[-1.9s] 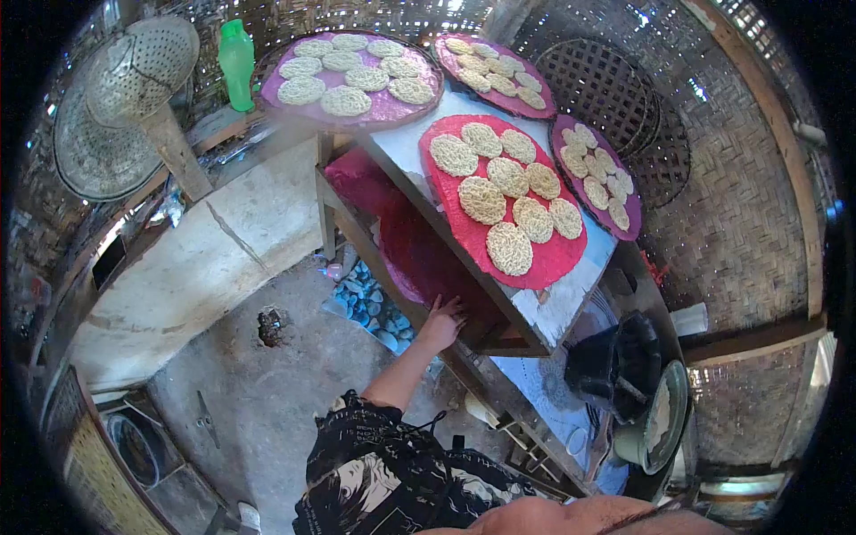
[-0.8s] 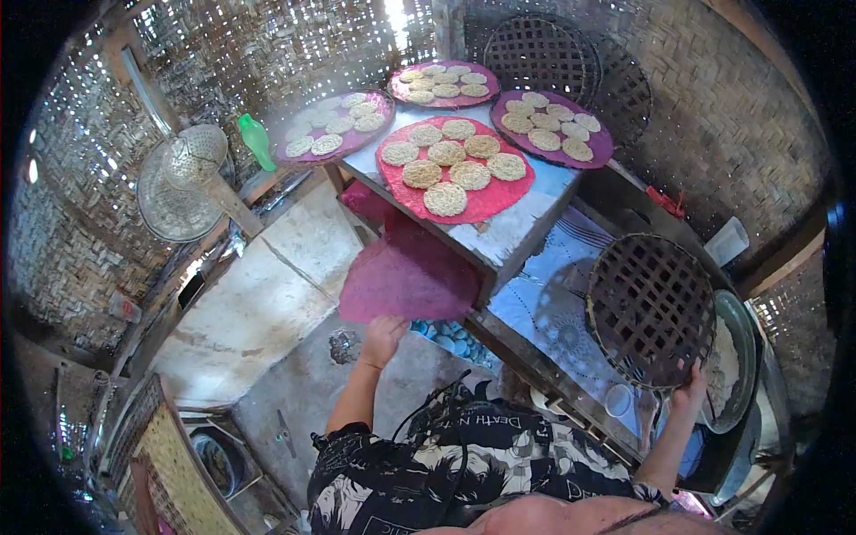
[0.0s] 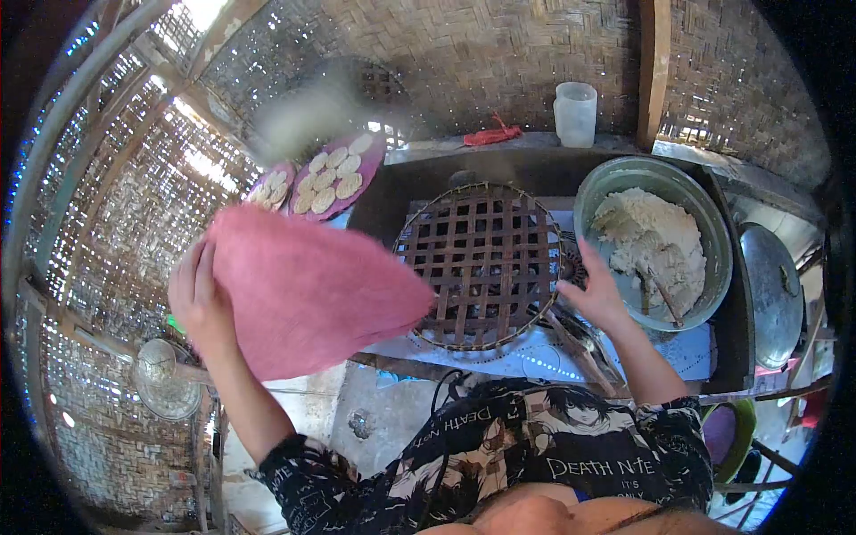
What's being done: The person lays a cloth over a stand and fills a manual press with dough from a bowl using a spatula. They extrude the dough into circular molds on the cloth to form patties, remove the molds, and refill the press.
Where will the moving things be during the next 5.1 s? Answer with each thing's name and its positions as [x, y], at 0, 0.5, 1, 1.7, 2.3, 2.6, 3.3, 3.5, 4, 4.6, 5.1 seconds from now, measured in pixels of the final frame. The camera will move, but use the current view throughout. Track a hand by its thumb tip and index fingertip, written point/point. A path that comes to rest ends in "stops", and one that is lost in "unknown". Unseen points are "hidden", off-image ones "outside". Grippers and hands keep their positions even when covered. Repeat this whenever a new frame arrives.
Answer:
round purple-pink cloth: [305, 294] [444, 217] [456, 228] [468, 261] [470, 265] [467, 258] [462, 244] stops
round woven bamboo tray: [479, 267] [479, 267] [479, 267] [480, 339] [425, 341] [396, 325] [382, 315] [382, 315] [382, 315] hidden hidden
white plastic ring mold: hidden hidden hidden hidden [593, 306] [512, 293] [463, 306] stops
dough press barrel with handles: [586, 348] [586, 348] [586, 348] [586, 348] [586, 348] [581, 343] [570, 332] [574, 333] [589, 343] [500, 303] [451, 292]
wooden press plunger with white piston: [572, 353] [572, 353] [572, 353] [572, 353] [572, 353] [572, 351] [571, 345] [570, 344] [582, 352] [546, 285] [481, 268]
left hand: [202, 264]/[208, 243] [389, 134]/[404, 128] [468, 259]/[476, 229] [475, 343]/[482, 327] [410, 321]/[398, 307] [395, 294]/[394, 273] [363, 292]/[356, 279] [377, 290]/[371, 273] [421, 374]/[437, 363] [334, 232]/[403, 214] [354, 229]/[384, 211]
right hand: [570, 279]/[584, 237] outside/[708, 508] unknown

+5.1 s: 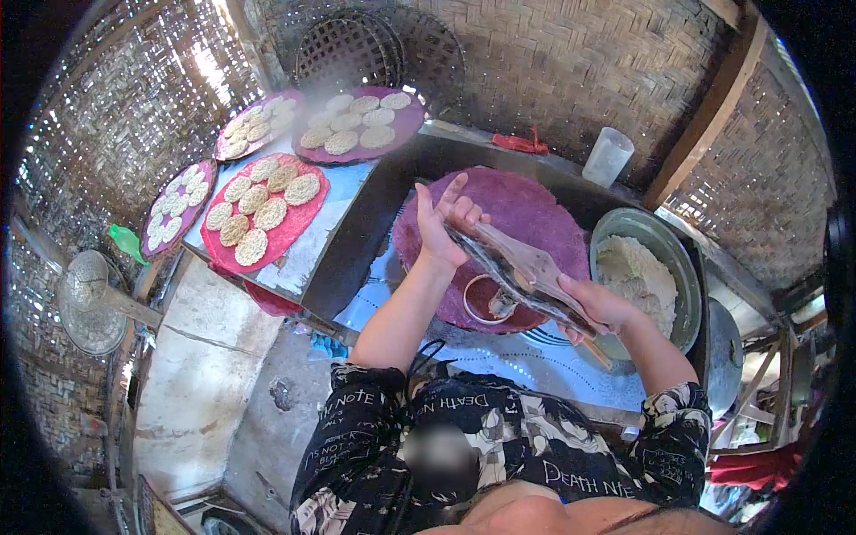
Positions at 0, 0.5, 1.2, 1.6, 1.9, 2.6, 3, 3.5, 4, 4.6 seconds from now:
dough press barrel with handles: [511, 284] [493, 283] [485, 283] [512, 246] [603, 287] [627, 263] [653, 263] [630, 282] [652, 271] [636, 275]
wooden press plunger with white piston: [530, 267] [503, 263] [503, 274] [536, 233] [646, 247] [714, 333] [706, 289] [651, 303] [651, 302] [645, 306]
wooden spatula: [643, 333] [643, 333] [643, 333] [643, 333] [643, 333] [643, 333] [647, 327] [651, 320] [665, 322] [668, 344]
left hand: [417, 183]/[465, 177] [386, 185]/[428, 183] [396, 186]/[435, 195] [528, 260]/[526, 230] [590, 294]/[595, 275] [652, 294]/[672, 259] [673, 270]/[678, 256] [643, 296]/[643, 270] [659, 299]/[651, 259] [650, 294]/[639, 270]
right hand: [563, 274]/[555, 317] [528, 272]/[527, 305] [530, 292]/[538, 316] [553, 264]/[554, 268] [616, 268]/[637, 236] [749, 363]/[754, 370] [719, 316]/[719, 303] [661, 334]/[657, 328] [682, 320]/[678, 316] [684, 354]/[679, 354]

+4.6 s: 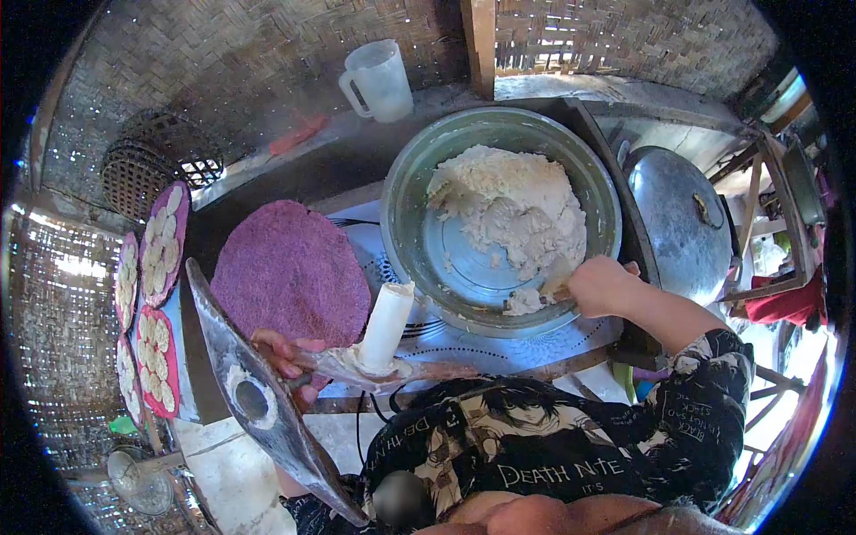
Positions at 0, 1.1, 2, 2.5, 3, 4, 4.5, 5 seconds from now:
dough press barrel with handles: [254, 399] [422, 295] [377, 307] [437, 293] [417, 280] [437, 288] [414, 262] [419, 244]
wooden press plunger with white piston: [374, 361] [425, 377] [421, 380] [423, 369] [422, 370] [424, 370] [452, 326] [457, 308]
wooden spatula: [562, 289] [537, 311] [517, 224] [550, 238] [563, 229] [546, 233] [528, 234] [510, 240]
left hand: [319, 388]/[286, 361] [435, 304]/[423, 267] [413, 309]/[417, 266] [449, 295]/[434, 267] [441, 298]/[425, 251] [450, 299]/[437, 264] [422, 253]/[417, 225] [415, 229]/[428, 213]
right hand: [588, 303]/[583, 300] [562, 380]/[538, 378] [586, 266]/[597, 239] [539, 318]/[548, 304] [630, 288]/[636, 267] [535, 335]/[546, 327] [539, 281]/[550, 266] [543, 295]/[556, 274]

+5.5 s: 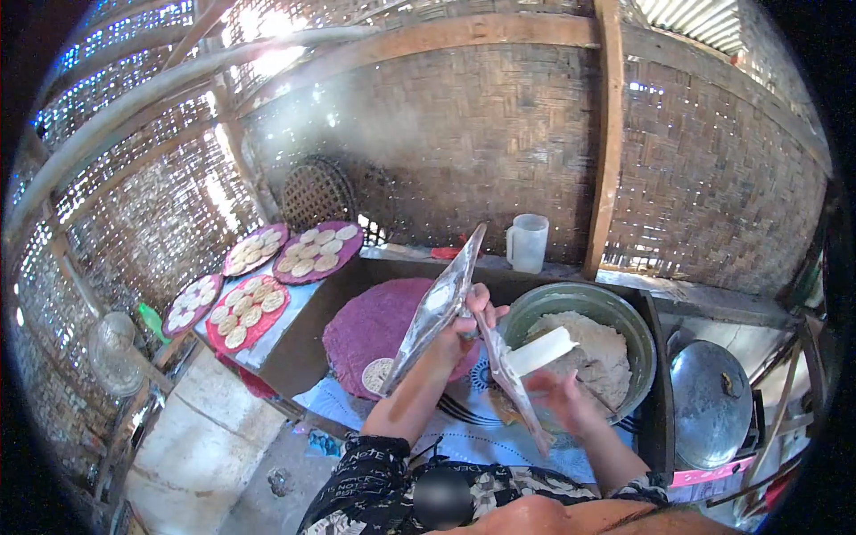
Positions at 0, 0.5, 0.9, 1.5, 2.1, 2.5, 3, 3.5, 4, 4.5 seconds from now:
dough press barrel with handles: [439, 304] [415, 379] [390, 366] [316, 335] [348, 346] [357, 344] [347, 352] [365, 322] [322, 350] [271, 358]
wooden press plunger with white piston: [510, 369] [486, 353] [394, 351] [344, 316] [367, 328] [371, 325] [363, 338] [384, 305] [300, 343] [248, 354]
left hand: [479, 328]/[474, 308] [431, 400]/[435, 371] [407, 389]/[405, 364] [280, 325]/[308, 257] [308, 292]/[323, 290] [317, 293]/[327, 295] [305, 299]/[315, 306] [314, 305]/[347, 296] [297, 332]/[310, 336] [268, 344]/[284, 344]
right hand: [565, 376]/[533, 371] [500, 352]/[490, 307] [395, 405]/[392, 340] [376, 359]/[374, 373] [394, 348]/[402, 371] [394, 348]/[406, 362] [381, 365]/[395, 373] [386, 345]/[401, 337] [387, 356]/[395, 354] [393, 362]/[400, 359]

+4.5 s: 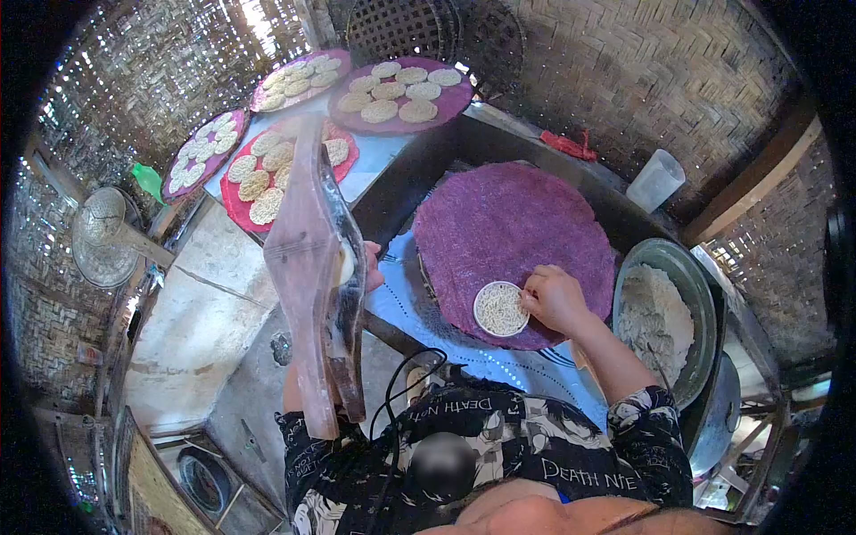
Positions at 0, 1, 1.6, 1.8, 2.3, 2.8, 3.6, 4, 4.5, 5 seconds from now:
white plastic ring mold: [502, 309] [471, 266] [471, 264] [471, 264] [471, 264] [471, 264] [471, 264] [471, 264] [467, 262] [548, 281]
dough press barrel with handles: [345, 274] [384, 241] [475, 250] [488, 251] [462, 242] [474, 258] [503, 249] [412, 261] [361, 286] [343, 346]
wooden press plunger with white piston: [305, 265] [420, 232] [511, 227] [512, 225] [476, 214] [494, 240] [521, 229] [432, 234] [324, 271] [309, 337]
left hand: [343, 251]/[370, 249] [421, 253]/[415, 230] [375, 131]/[429, 124] [386, 150]/[426, 143] [355, 142]/[393, 138] [380, 166]/[415, 168] [369, 148]/[427, 133] [438, 251]/[430, 229] [347, 262]/[348, 251] [369, 322]/[354, 326]
right hand: [526, 297]/[532, 294] [491, 250]/[494, 245] [552, 240]/[520, 281] [551, 236]/[534, 274] [508, 231]/[512, 266] [526, 260]/[535, 289] [556, 269]/[541, 271] [501, 242]/[501, 242] [495, 258]/[498, 254] [577, 282]/[581, 279]

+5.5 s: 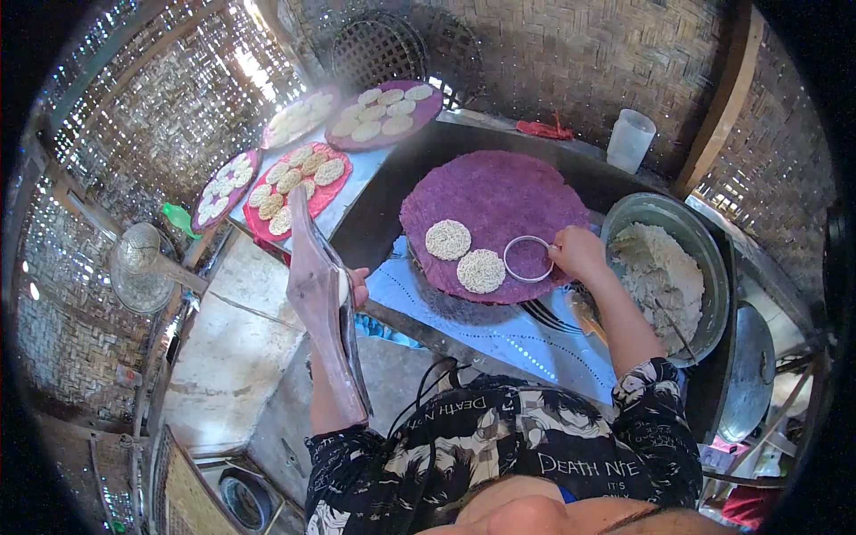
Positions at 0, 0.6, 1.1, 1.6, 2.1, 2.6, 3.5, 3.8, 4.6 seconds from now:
dough press barrel with handles: [345, 297] [636, 276] [628, 279] [651, 265] [652, 251] [608, 252] [615, 257] [614, 267] [653, 289]
wooden press plunger with white piston: [314, 288] [687, 229] [744, 380] [715, 285] [707, 279] [656, 295] [654, 308] [648, 320] [614, 333]
wooden spatula: [673, 328] [673, 328] [673, 328] [676, 321] [679, 314] [702, 314] [702, 334] [705, 340] [734, 293]
left hand: [366, 285]/[346, 279] [606, 281]/[599, 270] [620, 304]/[626, 273] [679, 286]/[671, 264] [674, 284]/[668, 241] [632, 281]/[637, 255] [636, 288]/[638, 266] [632, 299]/[635, 272] [663, 292]/[664, 263]
right hand: [553, 251]/[562, 251] [669, 239]/[693, 198] [787, 340]/[801, 320] [743, 311]/[744, 302] [694, 337]/[692, 334] [708, 329]/[708, 328] [707, 340]/[706, 338] [713, 350]/[713, 347] [745, 309]/[740, 289]

